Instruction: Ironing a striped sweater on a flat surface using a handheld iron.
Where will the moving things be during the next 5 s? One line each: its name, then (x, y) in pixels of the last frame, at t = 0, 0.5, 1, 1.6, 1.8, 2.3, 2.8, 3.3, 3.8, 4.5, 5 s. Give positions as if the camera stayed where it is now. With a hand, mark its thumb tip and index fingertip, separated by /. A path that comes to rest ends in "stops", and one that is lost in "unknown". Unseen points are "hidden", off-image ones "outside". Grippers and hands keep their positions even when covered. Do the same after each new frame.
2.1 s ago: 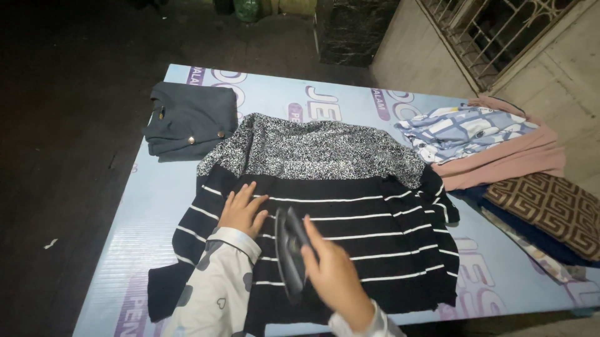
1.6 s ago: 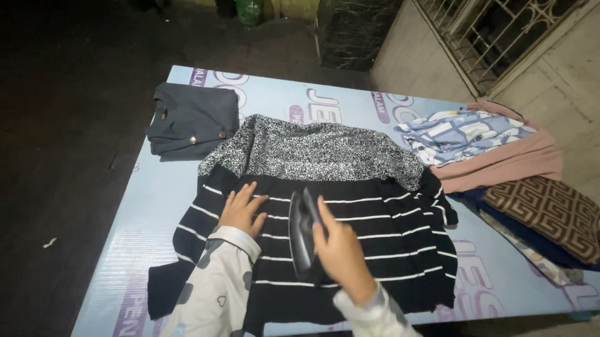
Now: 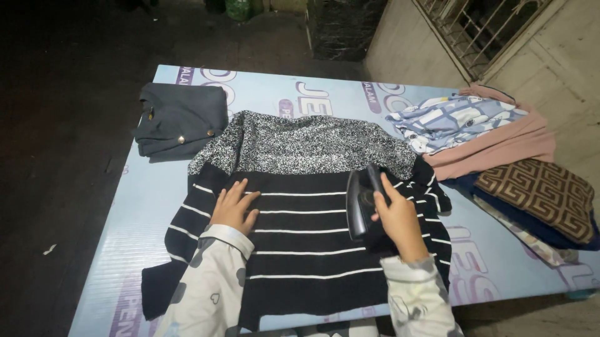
black handheld iron: (366, 204) (388, 247) (379, 223) (369, 209) (351, 207) (330, 218) (301, 233) (300, 201) (292, 288) (325, 236) (343, 229)
right hand: (377, 196)/(382, 176) (404, 243)/(408, 219) (392, 215)/(397, 192) (381, 200)/(385, 181) (363, 198)/(366, 177) (344, 210)/(344, 187) (313, 234)/(305, 200) (306, 198)/(306, 169) (300, 298)/(299, 254) (336, 235)/(336, 202) (355, 228)/(356, 197)

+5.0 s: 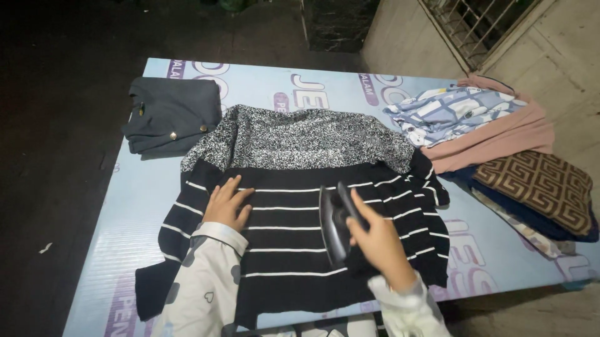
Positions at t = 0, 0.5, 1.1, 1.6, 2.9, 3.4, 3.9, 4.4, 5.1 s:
black handheld iron: (339, 226) (360, 221) (365, 190) (389, 255) (353, 213) (297, 275) (300, 199) (291, 194) (287, 264)
right hand: (351, 224)/(352, 193) (370, 219)/(375, 190) (373, 184)/(382, 161) (401, 256)/(411, 224) (361, 210)/(367, 183) (307, 278)/(292, 243) (303, 194)/(308, 166) (294, 187)/(299, 159) (294, 264)/(291, 226)

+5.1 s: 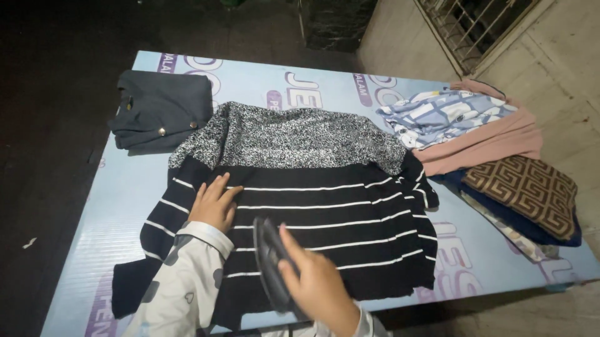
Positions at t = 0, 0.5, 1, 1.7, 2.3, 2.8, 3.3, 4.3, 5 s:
black handheld iron: (276, 264) (330, 208) (356, 237) (298, 164) (288, 152) (288, 147) (276, 164) (360, 237) (344, 197)
right hand: (282, 264)/(281, 226) (339, 200)/(346, 174) (367, 236)/(375, 206) (305, 156)/(306, 141) (292, 144)/(295, 127) (291, 136)/(298, 126) (279, 154)/(286, 142) (373, 234)/(377, 216) (353, 188)/(359, 175)

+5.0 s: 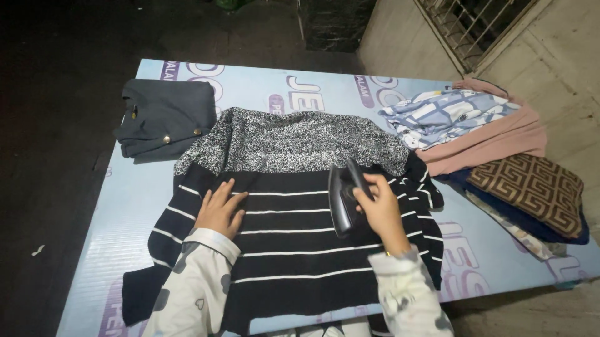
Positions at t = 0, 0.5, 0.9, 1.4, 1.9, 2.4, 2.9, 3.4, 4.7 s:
black handheld iron: (348, 199) (334, 240) (333, 259) (332, 204) (310, 271) (315, 201) (286, 276) (286, 197) (330, 259)
left hand: (243, 212)/(247, 194) (243, 212)/(246, 194) (244, 233)/(250, 208) (243, 242)/(241, 216) (235, 209)/(231, 190) (235, 205)/(232, 186) (243, 225)/(234, 197) stops
right hand: (356, 191)/(362, 177) (341, 242)/(348, 214) (343, 259)/(347, 234) (339, 199)/(345, 176) (322, 272)/(313, 243) (323, 196)/(319, 168) (296, 291)/(286, 247) (290, 200)/(288, 163) (336, 265)/(337, 223)

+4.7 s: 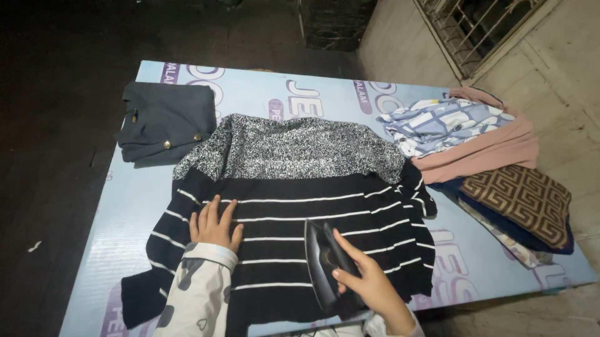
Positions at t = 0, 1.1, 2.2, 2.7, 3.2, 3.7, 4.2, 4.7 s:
black handheld iron: (327, 267) (369, 251) (347, 262) (318, 254) (301, 238) (277, 234) (275, 295) (301, 208)
right hand: (333, 273)/(335, 231) (376, 254)/(384, 221) (358, 265)/(356, 230) (335, 260)/(328, 220) (310, 234)/(311, 201) (283, 229)/(277, 194) (286, 308)/(277, 263) (312, 205)/(313, 173)

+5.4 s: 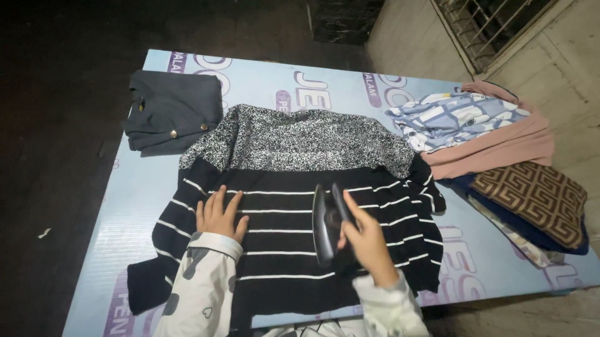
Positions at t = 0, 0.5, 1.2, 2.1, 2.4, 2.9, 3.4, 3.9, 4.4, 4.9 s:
black handheld iron: (331, 226) (360, 230) (362, 194) (350, 235) (339, 232) (314, 264) (287, 268) (282, 231) (308, 188) (371, 231)
right hand: (345, 226)/(344, 193) (373, 232)/(379, 199) (373, 191)/(380, 163) (362, 236)/(367, 202) (353, 235)/(355, 198) (331, 270)/(325, 228) (299, 283)/(290, 235) (290, 233)/(288, 193) (316, 184)/(318, 155) (385, 231)/(389, 197)

